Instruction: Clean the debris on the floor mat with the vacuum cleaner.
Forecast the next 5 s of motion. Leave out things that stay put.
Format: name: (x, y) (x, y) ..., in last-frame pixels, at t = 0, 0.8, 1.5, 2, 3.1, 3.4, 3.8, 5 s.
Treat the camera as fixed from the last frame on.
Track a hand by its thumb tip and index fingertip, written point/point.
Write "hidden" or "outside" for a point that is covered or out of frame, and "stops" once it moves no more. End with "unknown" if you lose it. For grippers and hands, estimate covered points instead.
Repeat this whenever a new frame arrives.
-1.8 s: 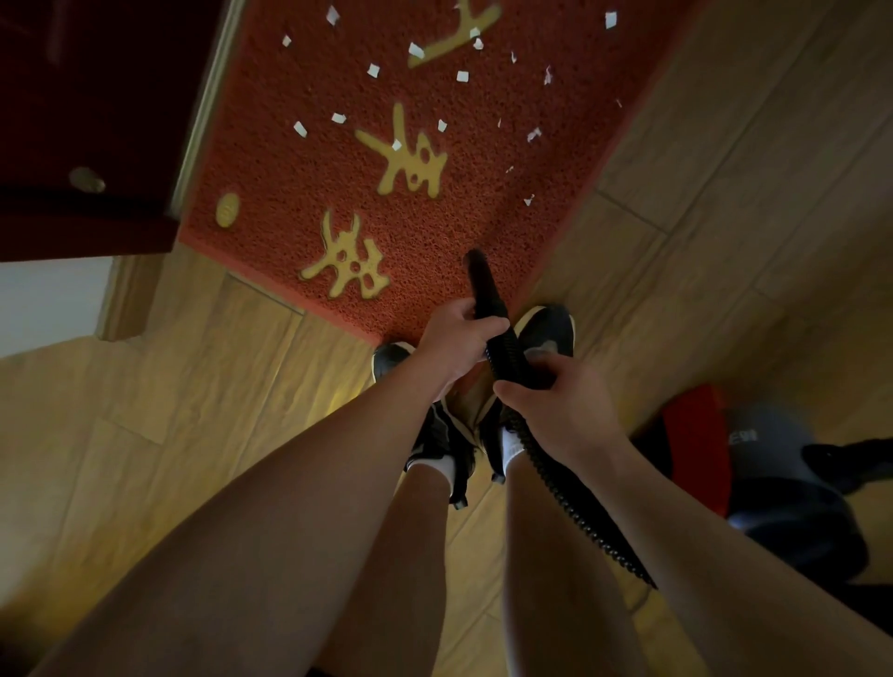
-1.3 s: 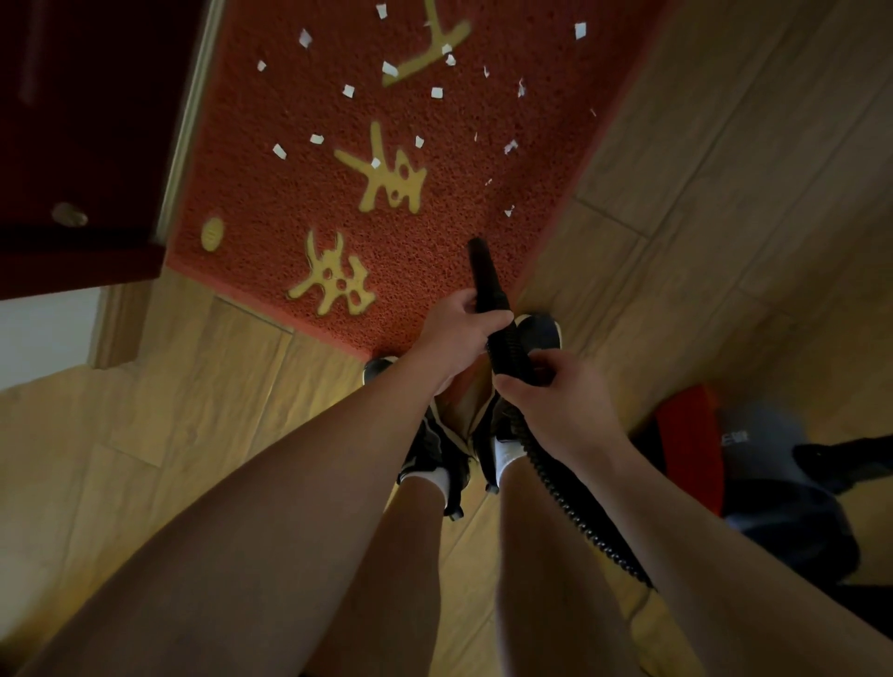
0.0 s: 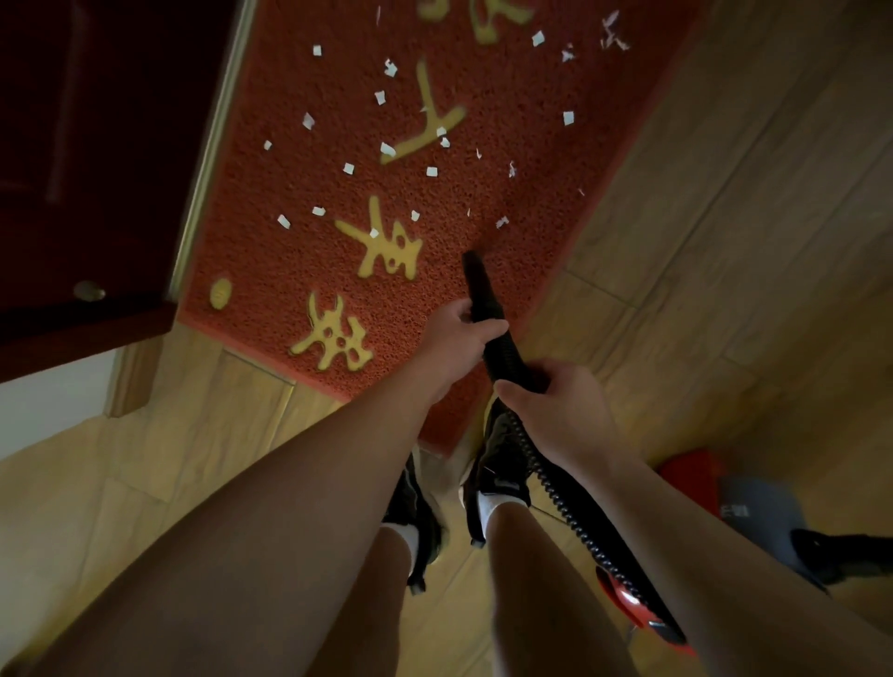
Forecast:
black vacuum hose with nozzle: (500, 349) (429, 309) (419, 306) (392, 316) (343, 310) (327, 291) (319, 287) (297, 284)
left hand: (507, 320)/(491, 305) (437, 280)/(430, 271) (430, 275)/(426, 264) (401, 286)/(398, 276) (354, 284)/(346, 270) (335, 262)/(333, 255) (325, 257)/(320, 250) (303, 262)/(295, 253)
right hand: (502, 379)/(508, 394) (427, 338)/(439, 355) (414, 337)/(427, 351) (389, 344)/(402, 362) (343, 339)/(356, 352) (325, 317)/(335, 329) (318, 313)/(332, 321) (289, 303)/(294, 312)

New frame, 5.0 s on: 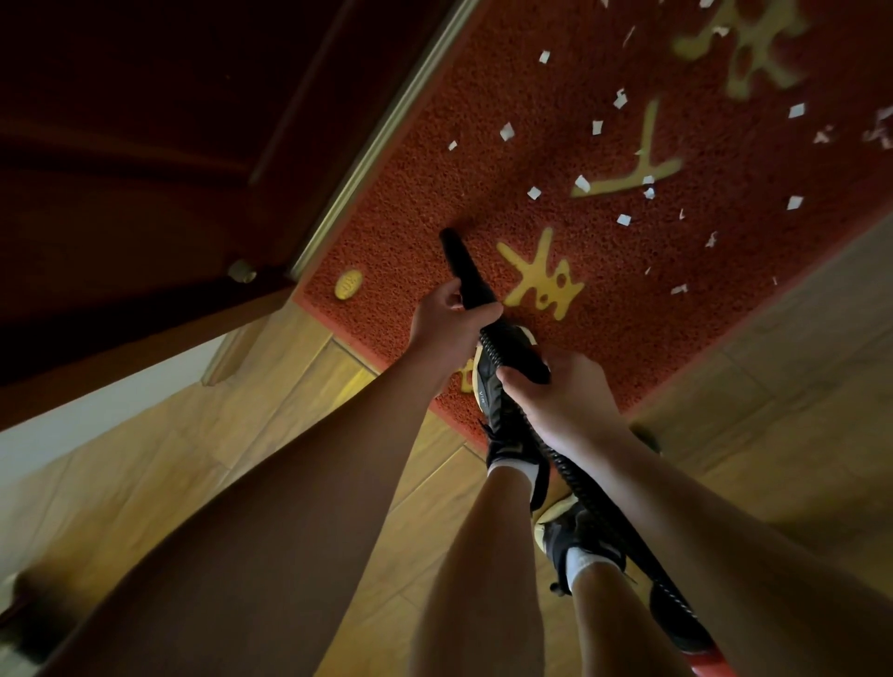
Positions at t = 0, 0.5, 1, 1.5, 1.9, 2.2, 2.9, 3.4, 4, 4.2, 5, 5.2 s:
black vacuum hose with nozzle: (498, 334) (512, 298) (508, 271) (519, 253) (550, 253) (558, 265) (543, 249) (557, 261) (576, 309) (586, 315) (635, 314) (642, 314)
left hand: (499, 305)/(474, 283) (527, 264)/(487, 244) (524, 236)/(481, 216) (528, 220)/(496, 203) (560, 222)/(527, 202) (571, 233)/(543, 218) (560, 213)/(522, 197) (565, 229)/(534, 208) (589, 277)/(551, 254) (600, 282)/(556, 256) (633, 283)/(612, 257) (644, 284)/(630, 264)
right hand: (503, 363)/(524, 384) (513, 328)/(541, 355) (509, 302)/(535, 327) (520, 281)/(544, 310) (550, 282)/(567, 309) (559, 294)/(582, 328) (542, 278)/(569, 313) (557, 289)/(584, 324) (577, 338)/(609, 368) (589, 345)/(620, 378) (645, 344)/(652, 371) (649, 343)/(653, 365)

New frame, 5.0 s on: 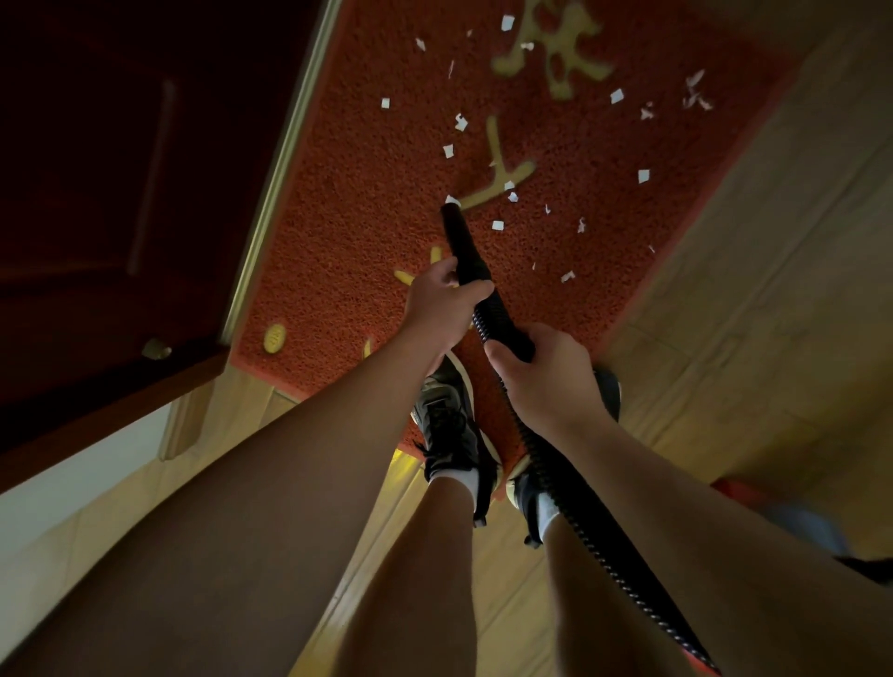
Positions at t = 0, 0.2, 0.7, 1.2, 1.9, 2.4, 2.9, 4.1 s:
black vacuum hose with nozzle: (490, 313) (495, 311) (500, 313) (494, 301) (490, 304) (517, 327) (541, 339) (583, 402)
left hand: (488, 284)/(472, 264) (495, 283)/(486, 267) (499, 283)/(489, 268) (491, 270)/(484, 260) (491, 276)/(492, 265) (514, 297)/(510, 285) (536, 306)/(532, 294) (577, 367)/(572, 355)
right hand: (490, 339)/(504, 362) (495, 337)/(507, 356) (498, 339)/(514, 356) (491, 322)/(509, 348) (486, 327)/(505, 357) (516, 354)/(526, 364) (541, 363)/(551, 365) (584, 436)/(592, 429)

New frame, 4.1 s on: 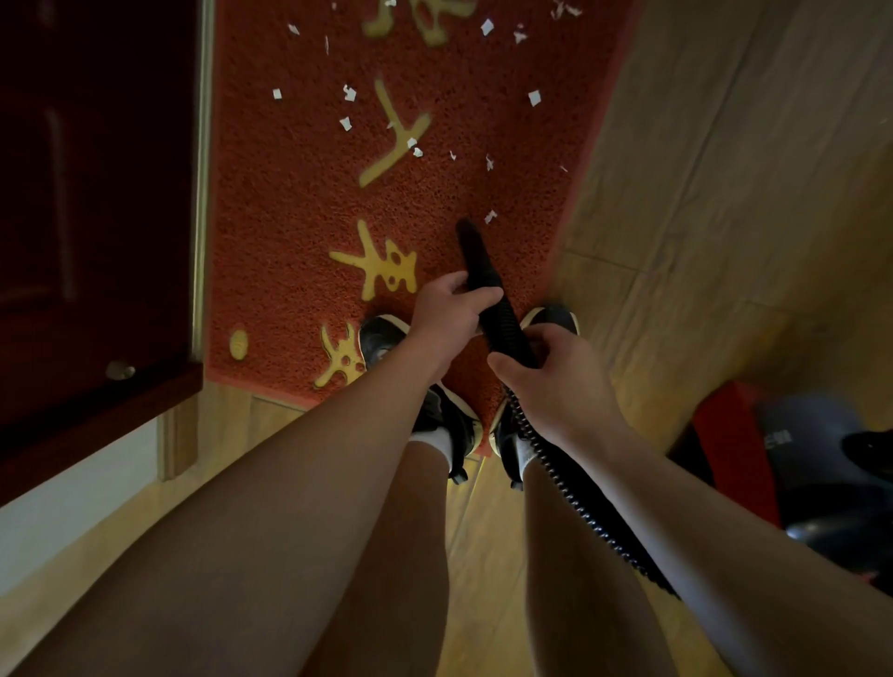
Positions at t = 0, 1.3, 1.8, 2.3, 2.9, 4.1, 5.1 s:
black vacuum hose with nozzle: (500, 321) (549, 297) (595, 266) (556, 259) (515, 235) (442, 231) (436, 212)
left hand: (494, 291)/(492, 283) (543, 272)/(546, 263) (589, 243)/(585, 236) (551, 234)/(550, 228) (509, 212)/(510, 204) (447, 203)/(440, 197) (439, 188)/(431, 181)
right hand: (493, 348)/(505, 342) (542, 323)/(552, 327) (591, 291)/(597, 291) (555, 281)/(559, 282) (516, 259)/(521, 260) (440, 254)/(454, 268) (432, 230)/(449, 254)

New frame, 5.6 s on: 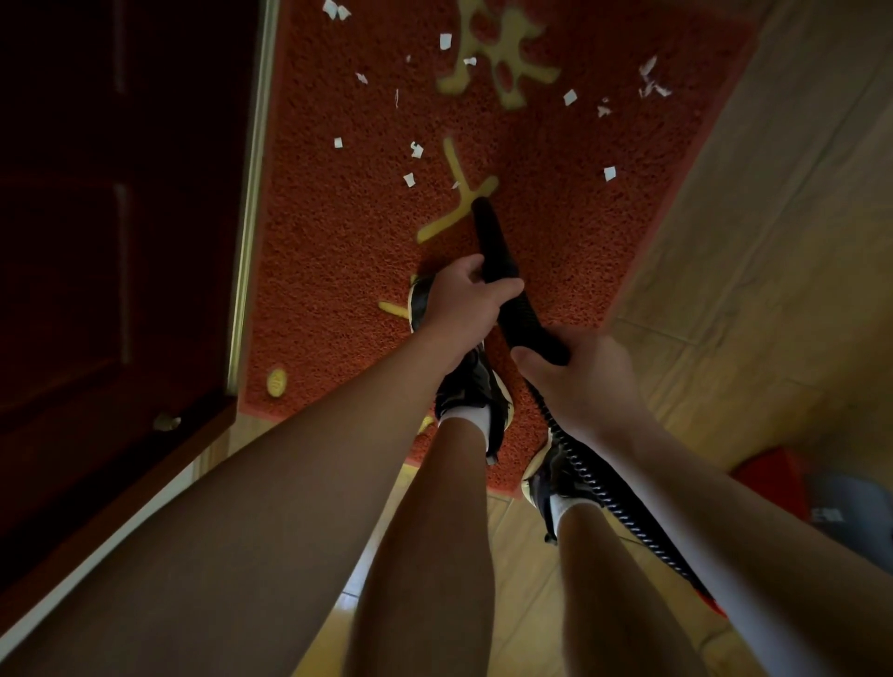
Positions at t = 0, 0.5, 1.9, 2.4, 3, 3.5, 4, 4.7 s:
black vacuum hose with nozzle: (516, 313) (498, 317) (460, 275) (460, 259) (458, 243) (413, 229) (382, 224) (482, 227)
left hand: (524, 277)/(501, 262) (499, 284)/(496, 276) (456, 246)/(445, 237) (457, 228)/(439, 215) (464, 207)/(443, 201) (413, 201)/(402, 191) (383, 195)/(376, 190) (480, 195)/(465, 188)
right hand: (520, 345)/(533, 367) (507, 350)/(519, 370) (464, 304)/(474, 322) (465, 285)/(479, 309) (462, 270)/(477, 296) (413, 259)/(431, 277) (385, 252)/(403, 269) (484, 249)/(497, 273)

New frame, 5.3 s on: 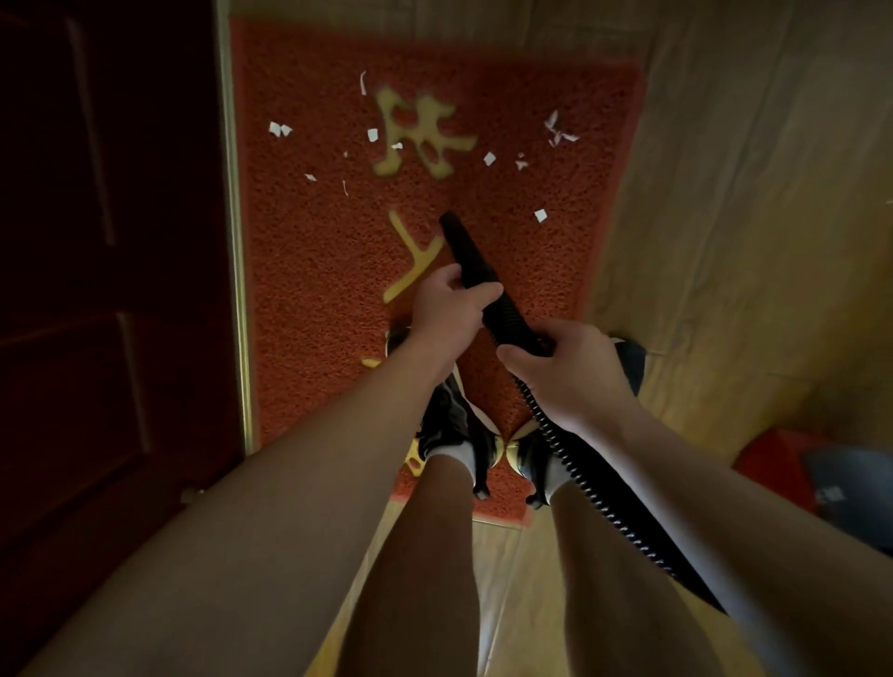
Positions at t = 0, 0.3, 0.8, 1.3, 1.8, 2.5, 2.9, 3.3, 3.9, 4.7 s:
black vacuum hose with nozzle: (502, 315) (535, 326) (589, 334) (618, 331) (640, 290) (637, 240) (620, 248) (593, 260) (561, 253) (514, 251)
left hand: (495, 286)/(492, 279) (529, 297)/(520, 284) (581, 305)/(584, 296) (610, 299)/(614, 290) (630, 259)/(637, 247) (629, 210)/(639, 191) (614, 222)/(623, 207) (589, 233)/(592, 217) (556, 225)/(556, 213) (512, 221)/(503, 215)
right hand: (504, 345)/(526, 366) (538, 358)/(546, 373) (589, 366)/(593, 378) (614, 364)/(624, 376) (638, 324)/(645, 344) (632, 266)/(636, 286) (616, 277)/(621, 286) (590, 292)/(594, 301) (566, 284)/(571, 295) (519, 275)/(524, 289)

